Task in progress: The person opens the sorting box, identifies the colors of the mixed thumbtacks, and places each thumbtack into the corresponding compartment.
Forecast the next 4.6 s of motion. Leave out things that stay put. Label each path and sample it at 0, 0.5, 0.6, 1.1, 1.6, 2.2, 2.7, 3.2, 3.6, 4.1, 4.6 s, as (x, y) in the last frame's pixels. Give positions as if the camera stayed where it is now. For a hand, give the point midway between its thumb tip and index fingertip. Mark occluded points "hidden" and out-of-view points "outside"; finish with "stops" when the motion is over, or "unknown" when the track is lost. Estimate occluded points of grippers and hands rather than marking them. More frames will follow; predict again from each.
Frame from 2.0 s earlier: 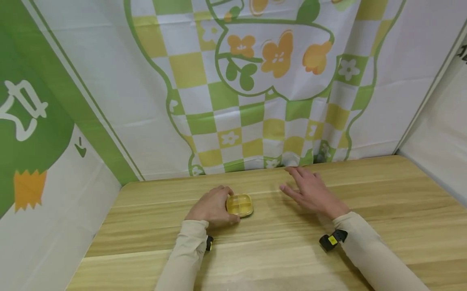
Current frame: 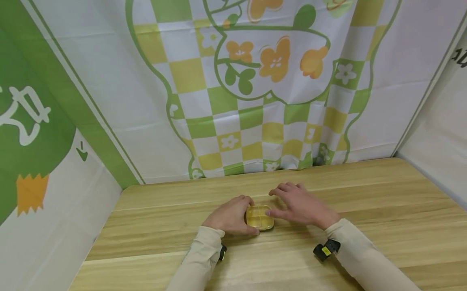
right hand: (261, 202) (258, 212) (258, 213) (258, 219) (257, 220) (258, 219) (257, 219) (256, 219) (257, 217) (257, 216) (257, 213)

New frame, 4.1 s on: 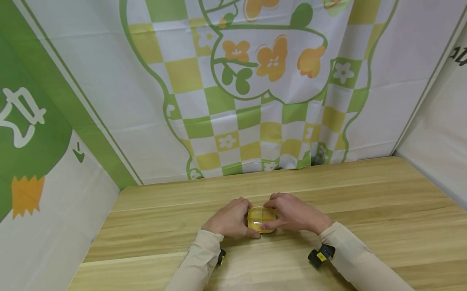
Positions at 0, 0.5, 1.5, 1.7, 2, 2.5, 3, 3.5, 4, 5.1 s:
right hand: (255, 216) (255, 213) (254, 208) (255, 207) (256, 206) (258, 199) (261, 197) (261, 197) (262, 197) (270, 186)

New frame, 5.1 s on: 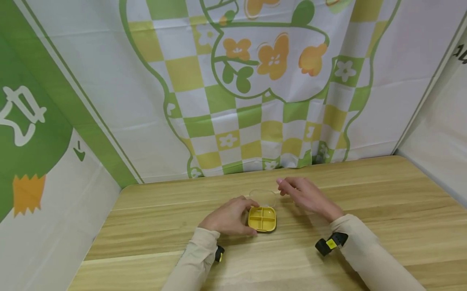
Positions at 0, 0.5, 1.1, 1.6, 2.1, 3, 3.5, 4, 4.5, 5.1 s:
right hand: (271, 185) (274, 183) (284, 185) (292, 190) (292, 191) (297, 198) stops

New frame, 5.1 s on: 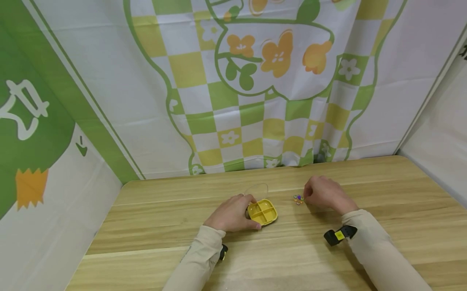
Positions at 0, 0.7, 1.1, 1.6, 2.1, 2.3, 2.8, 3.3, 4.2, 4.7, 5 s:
small yellow thumbtack: (304, 197) (300, 191) (296, 189) (294, 189) (291, 191) (289, 192) (286, 194) (283, 195) (272, 198) (266, 201) (263, 202)
right hand: (299, 198) (294, 190) (290, 188) (288, 189) (285, 191) (283, 192) (281, 193) (278, 194) (268, 197) (261, 201) (258, 201)

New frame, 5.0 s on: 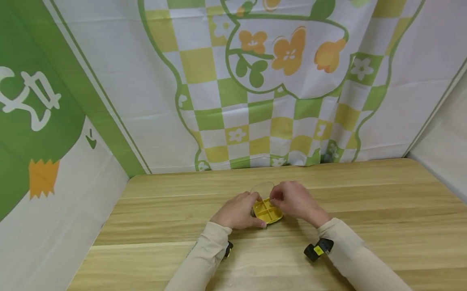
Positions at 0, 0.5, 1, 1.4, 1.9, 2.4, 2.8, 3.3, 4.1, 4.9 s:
right hand: (264, 200) (262, 200) (262, 202) (261, 201) (261, 201) (261, 201) (261, 201) (261, 200) (267, 197) (283, 189)

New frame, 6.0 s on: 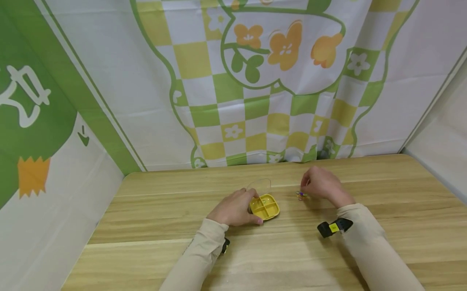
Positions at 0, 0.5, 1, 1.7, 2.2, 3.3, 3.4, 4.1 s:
small yellow thumbtack: (305, 196) (305, 196) (305, 196) (305, 195) (305, 195) (304, 193) (303, 191) (298, 186)

